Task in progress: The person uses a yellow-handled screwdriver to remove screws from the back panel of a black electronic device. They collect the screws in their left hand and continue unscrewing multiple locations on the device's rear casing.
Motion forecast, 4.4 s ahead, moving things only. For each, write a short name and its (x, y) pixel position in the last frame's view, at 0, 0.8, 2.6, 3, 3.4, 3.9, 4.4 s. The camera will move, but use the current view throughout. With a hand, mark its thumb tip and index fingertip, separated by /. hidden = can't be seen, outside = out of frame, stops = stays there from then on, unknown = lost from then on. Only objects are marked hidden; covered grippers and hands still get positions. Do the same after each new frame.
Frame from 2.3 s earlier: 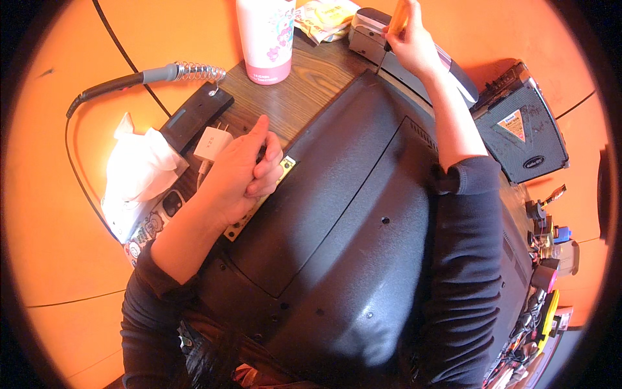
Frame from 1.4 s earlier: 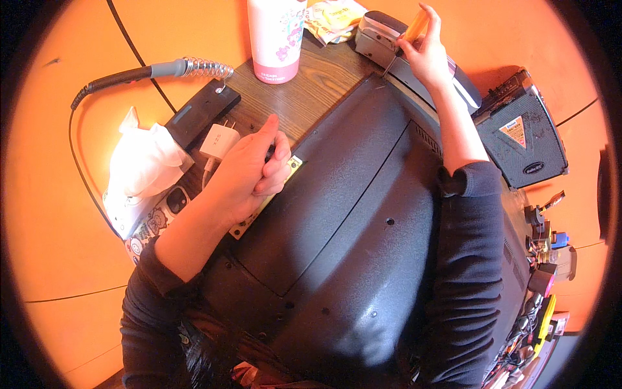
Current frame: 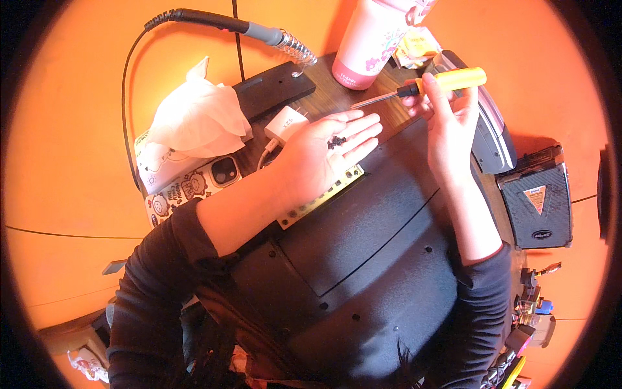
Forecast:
yellow-handled screwdriver: (424, 87) (429, 91) (466, 83) (469, 88) (465, 83) (455, 83) (456, 84)
handful of small black screws: (336, 142) (332, 148) (328, 146) (330, 154) stops
left hand: (346, 120)/(363, 114) (341, 107)/(355, 120) (332, 111)/(355, 126) (348, 132)/(362, 137) stops
right hand: (427, 77)/(441, 69) (432, 81)/(449, 64) (456, 76)/(512, 67) (465, 80)/(506, 73) (456, 78)/(495, 64) (455, 84)/(487, 57) (453, 84)/(487, 56)

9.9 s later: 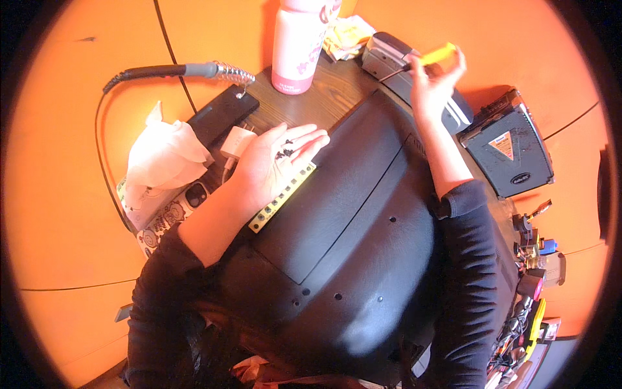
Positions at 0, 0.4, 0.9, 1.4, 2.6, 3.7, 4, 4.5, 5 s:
yellow-handled screwdriver: (420, 62) (407, 70) (403, 66) (400, 63) (366, 84) (356, 85) (359, 83) (369, 79) (363, 83)
handful of small black screws: (286, 151) (290, 153) (291, 156) (290, 154) (297, 155) (295, 152) (294, 153) (292, 153) (285, 148)
left hand: (285, 123)/(311, 128) (301, 137)/(317, 132) (301, 138)/(316, 135) (300, 133)/(316, 135) (302, 131)/(320, 131) (302, 132)/(323, 127) (304, 133)/(320, 125) (304, 128)/(315, 125) (290, 114)/(300, 121)
right hand: (412, 59)/(453, 49) (401, 68)/(439, 51) (399, 63)/(435, 43) (399, 58)/(428, 35) (372, 74)/(410, 56) (361, 78)/(401, 50) (365, 75)/(405, 49) (380, 69)/(422, 51) (373, 74)/(418, 51)

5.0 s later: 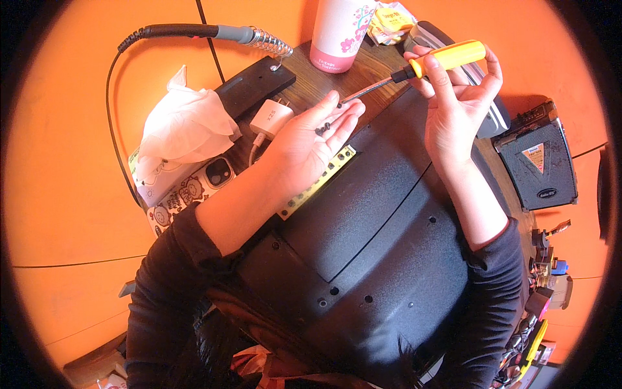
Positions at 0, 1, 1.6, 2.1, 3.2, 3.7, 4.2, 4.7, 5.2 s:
yellow-handled screwdriver: (416, 68) (411, 71) (408, 76) (402, 77) (402, 81) (406, 81) (400, 80) stops
left hand: (332, 92)/(341, 101) (315, 88)/(341, 103) (297, 92)/(341, 106) (297, 95)/(343, 108) (297, 95)/(345, 108) (294, 95)/(344, 107) (296, 92)/(341, 105) (333, 123)/(343, 108) (335, 114)/(345, 111)
right hand: (429, 60)/(473, 45) (423, 72)/(493, 48) (406, 70)/(447, 31) (397, 74)/(434, 30) (400, 74)/(434, 31) (399, 77)/(441, 30) (400, 75)/(428, 24) (398, 78)/(433, 18) (398, 83)/(424, 22)

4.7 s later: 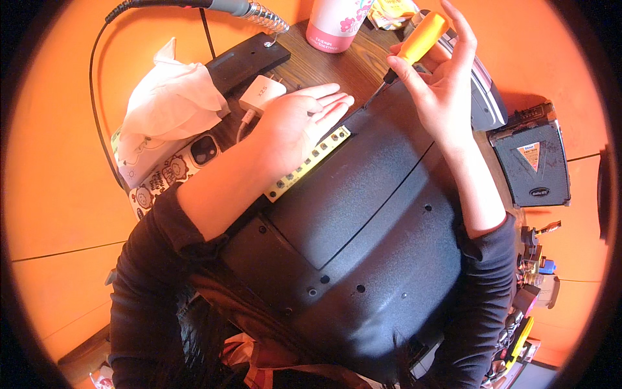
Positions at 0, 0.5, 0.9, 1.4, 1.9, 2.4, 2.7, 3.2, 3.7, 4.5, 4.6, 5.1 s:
handful of small black screws: (311, 113) hidden hidden hidden (328, 102) stops
left hand: (328, 103)/(338, 88) (331, 94)/(341, 91) (327, 98)/(341, 95) (327, 92)/(341, 94) stops
right hand: (400, 60)/(442, 4) (400, 65)/(432, 7) (400, 61)/(438, 10) (400, 63)/(422, 8) (410, 56)/(432, 12) (406, 64)/(428, 10) (403, 60)/(433, 10) (410, 60)/(435, 8) (411, 65)/(432, 10) (411, 62)/(429, 9) stops

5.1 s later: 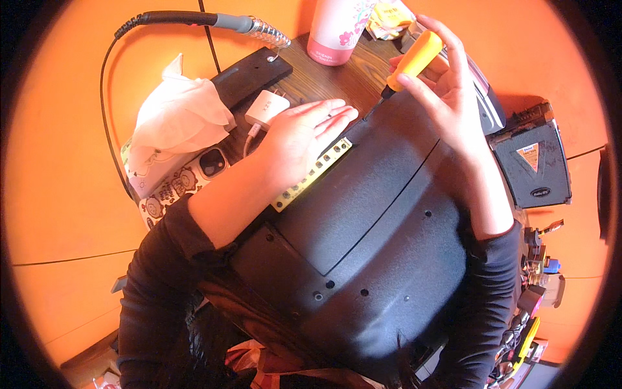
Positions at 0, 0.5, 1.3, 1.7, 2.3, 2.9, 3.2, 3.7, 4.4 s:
yellow-handled screwdriver: (398, 79) (396, 76) (400, 77) (391, 82) (396, 78) (400, 76) (389, 80) (409, 78) (468, 69)
right hand: (402, 73)/(423, 18) (402, 71)/(417, 19) (402, 67)/(421, 21) (406, 77)/(421, 28) (405, 73)/(426, 16) (404, 68)/(428, 21) (391, 81)/(412, 26) (423, 64)/(452, 34) (482, 70)/(495, 85)

